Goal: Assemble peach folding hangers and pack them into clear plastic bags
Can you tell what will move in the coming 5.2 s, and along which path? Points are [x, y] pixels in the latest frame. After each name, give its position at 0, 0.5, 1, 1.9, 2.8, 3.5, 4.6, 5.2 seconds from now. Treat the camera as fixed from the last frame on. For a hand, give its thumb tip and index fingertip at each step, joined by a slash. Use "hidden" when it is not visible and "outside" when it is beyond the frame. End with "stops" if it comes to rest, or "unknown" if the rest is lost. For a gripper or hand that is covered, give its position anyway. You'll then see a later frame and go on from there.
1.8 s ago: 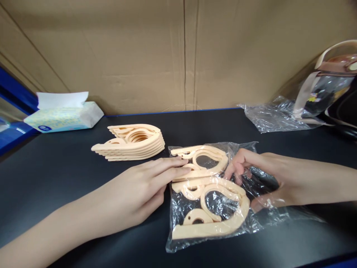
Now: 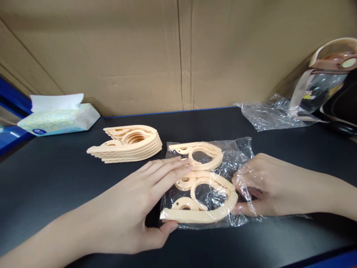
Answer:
left hand: [167, 216]/[197, 170] [169, 217]/[192, 166] [169, 213]/[187, 163] [171, 214]/[162, 179] [171, 209]/[162, 181] [169, 209]/[159, 185] [167, 203]/[163, 218] [169, 201]/[163, 219]
right hand: [231, 208]/[257, 203] [229, 212]/[255, 201] [230, 216]/[239, 195] [226, 213]/[223, 186] [226, 214]/[219, 189] [226, 212]/[220, 188] [227, 213]/[218, 184] [228, 215]/[217, 185]

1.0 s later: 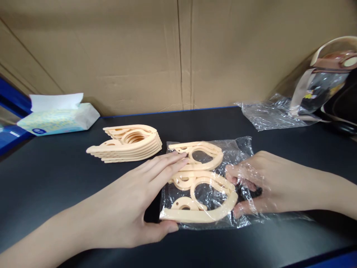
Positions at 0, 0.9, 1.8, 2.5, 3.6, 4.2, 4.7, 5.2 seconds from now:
clear plastic bag with peach hangers: [212, 185] [212, 184] [212, 183] [211, 183] [213, 183] [212, 181] [209, 165] [212, 165]
peach folding hanger: [201, 197] [199, 196] [199, 195] [198, 196] [199, 195] [199, 195] [194, 175] [194, 175]
left hand: [169, 213]/[187, 162] [171, 214]/[162, 179] [170, 209]/[162, 180] [169, 209]/[159, 185] [166, 202]/[163, 218] [168, 201]/[162, 219] [163, 183]/[163, 189] [166, 182]/[160, 173]
right hand: [231, 216]/[239, 195] [226, 213]/[223, 185] [227, 214]/[219, 189] [226, 212]/[220, 188] [228, 213]/[218, 184] [229, 215]/[217, 185] [219, 184]/[208, 158] [228, 154]/[231, 158]

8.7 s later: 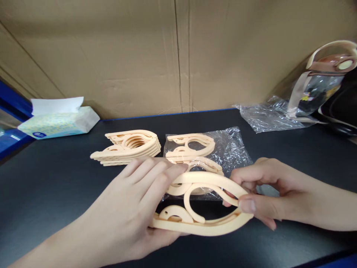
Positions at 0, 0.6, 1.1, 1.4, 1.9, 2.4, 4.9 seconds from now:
clear plastic bag with peach hangers: [212, 158] [212, 158] [212, 158] [212, 158] [212, 158] [212, 158] [210, 178]
peach folding hanger: [201, 203] [213, 194] [199, 191] [205, 195] [210, 217] [199, 213] [236, 161]
left hand: [183, 210]/[185, 172] [198, 265]/[194, 161] [182, 208]/[193, 163] [194, 231]/[196, 159] [196, 259]/[200, 165] [186, 228]/[190, 179] [170, 183]/[178, 173]
right hand: [228, 214]/[257, 221] [231, 185]/[240, 196] [226, 186]/[235, 198] [232, 199]/[242, 208] outside/[266, 238] [229, 225]/[226, 215] [241, 180]/[231, 151]

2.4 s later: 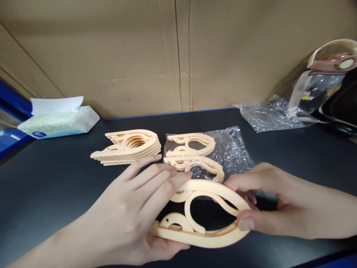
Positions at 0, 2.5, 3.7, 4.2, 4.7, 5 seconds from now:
clear plastic bag with peach hangers: [212, 158] [210, 178] [211, 180] [215, 179] stops
peach folding hanger: [200, 213] [237, 160] [211, 164] [212, 164] [211, 165] [211, 166]
left hand: [186, 227]/[191, 179] [170, 183]/[178, 173] [162, 170]/[166, 171] [169, 171]/[170, 171] [168, 170]/[168, 168] [168, 170]/[169, 167]
right hand: [229, 225]/[226, 215] [241, 179]/[231, 151] [233, 182]/[210, 136] [229, 182]/[205, 134] [232, 185]/[206, 134] [232, 184]/[207, 134]

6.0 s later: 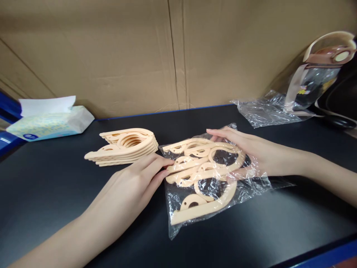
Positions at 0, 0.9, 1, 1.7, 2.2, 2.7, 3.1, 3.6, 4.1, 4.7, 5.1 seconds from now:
clear plastic bag with peach hangers: [212, 179] [216, 179] [216, 179] [216, 179] [216, 179] [216, 180] [216, 180] [216, 180] [217, 181] [220, 170] [220, 170]
peach folding hanger: [209, 164] [212, 164] [212, 164] [202, 165] [200, 164] stops
left hand: [169, 169]/[171, 166] [168, 171]/[172, 162] [168, 174]/[173, 164] [176, 188]/[190, 165] [182, 197]/[194, 168] [183, 203]/[195, 170] [184, 207]/[195, 170] [184, 207]/[194, 171] [189, 206]/[199, 169] [252, 236]/[242, 188] [264, 265]/[250, 196]
right hand: [225, 181]/[202, 131] [236, 179]/[213, 123] [238, 177]/[214, 123] [231, 175]/[208, 126] [225, 168]/[207, 127] [239, 132]/[222, 130] [227, 150]/[216, 147] [227, 149]/[216, 147] [226, 144]/[214, 137] [226, 135]/[220, 128] [231, 126]/[218, 114]

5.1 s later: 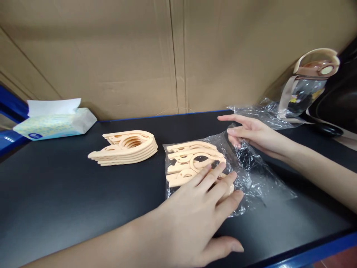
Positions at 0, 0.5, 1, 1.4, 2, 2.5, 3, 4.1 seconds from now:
clear plastic bag with peach hangers: [214, 170] [206, 168] [199, 157] [202, 161] [202, 167] [201, 169] [199, 170] [198, 163]
peach folding hanger: hidden hidden hidden hidden [217, 177] [204, 182] hidden hidden
peach folding hanger: [196, 165] [196, 165] [196, 165] [196, 165] [195, 162] [194, 163] [193, 163] [194, 157]
left hand: [249, 252]/[240, 194] [247, 252]/[251, 202] [216, 190]/[243, 177] [230, 204]/[243, 192] [234, 216]/[239, 206] [234, 218]/[234, 213] [226, 209]/[227, 207] [215, 190]/[220, 177]
right hand: [224, 130]/[215, 119] [221, 155]/[220, 128] [214, 158]/[210, 134] [209, 171]/[195, 145] [210, 163]/[196, 143] [213, 177]/[197, 143] [212, 179]/[196, 143] [212, 167]/[198, 142]

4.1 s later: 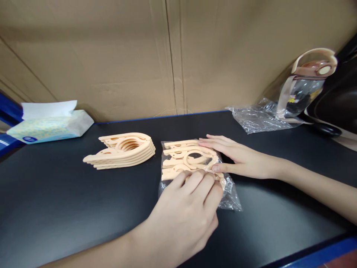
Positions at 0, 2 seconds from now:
clear plastic bag with peach hangers: [195, 168] [186, 124]
peach folding hanger: [191, 162] [183, 123]
empty clear plastic bag: [259, 118] [243, 193]
left hand: [213, 195]/[218, 181] [178, 176]/[193, 163]
right hand: [210, 171]/[195, 144] [233, 243]/[213, 224]

